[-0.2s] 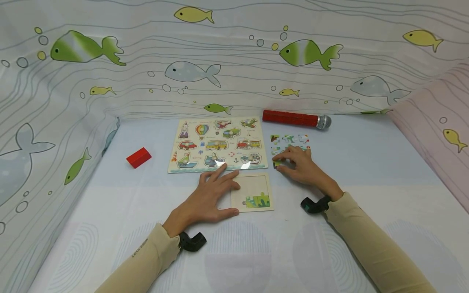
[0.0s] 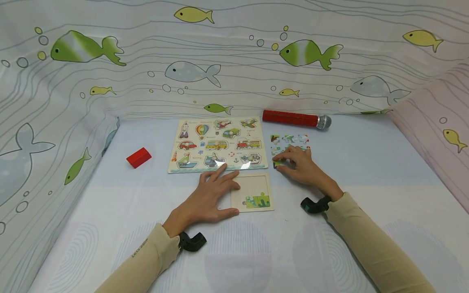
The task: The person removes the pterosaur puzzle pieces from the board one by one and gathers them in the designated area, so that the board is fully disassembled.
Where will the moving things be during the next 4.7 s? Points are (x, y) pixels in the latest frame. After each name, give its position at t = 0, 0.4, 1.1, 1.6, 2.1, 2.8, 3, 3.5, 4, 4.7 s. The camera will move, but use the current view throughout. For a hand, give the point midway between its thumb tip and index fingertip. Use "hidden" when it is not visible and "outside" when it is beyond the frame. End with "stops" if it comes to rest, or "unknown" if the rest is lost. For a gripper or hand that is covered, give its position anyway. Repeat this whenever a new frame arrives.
right hand: (272, 165) (271, 165) (265, 171) (254, 196) (253, 205) (254, 205) (253, 204) (248, 203) stops

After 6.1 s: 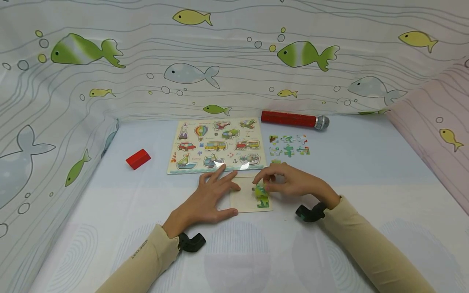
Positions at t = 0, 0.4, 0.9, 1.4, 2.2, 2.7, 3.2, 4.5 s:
green and blue edge puzzle piece: (259, 190) (268, 182) (284, 170) (291, 168) (289, 165) (290, 164) (290, 164) hidden
right hand: (255, 188) (265, 180) (281, 168) (287, 165) (286, 166) (286, 167) (286, 165) (265, 185)

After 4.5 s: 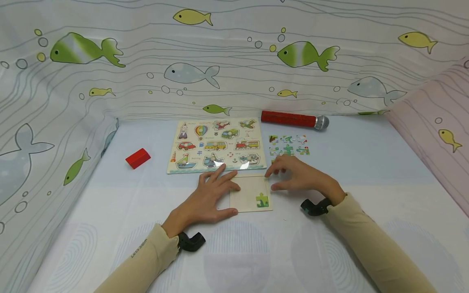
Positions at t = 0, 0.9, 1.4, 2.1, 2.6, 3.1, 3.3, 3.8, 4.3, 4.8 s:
green leafy corner puzzle piece: (262, 201) (262, 201) (262, 201) (262, 201) (262, 201) (262, 201) (262, 200) (262, 200) (268, 187) (281, 170)
right hand: (265, 185) (258, 205) (259, 205) (257, 205) (257, 207) (256, 207) (256, 207) (256, 206) (261, 191) (275, 174)

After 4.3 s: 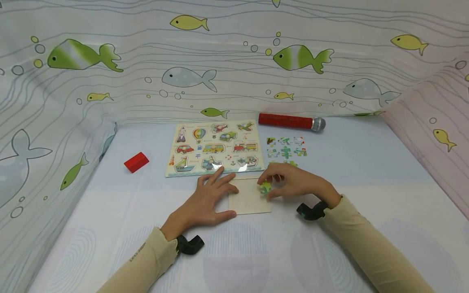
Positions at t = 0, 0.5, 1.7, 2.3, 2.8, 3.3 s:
green leafy corner puzzle piece: (266, 189) (279, 172) (304, 163) (305, 164) (304, 164) hidden
right hand: (259, 193) (273, 175) (299, 166) stops

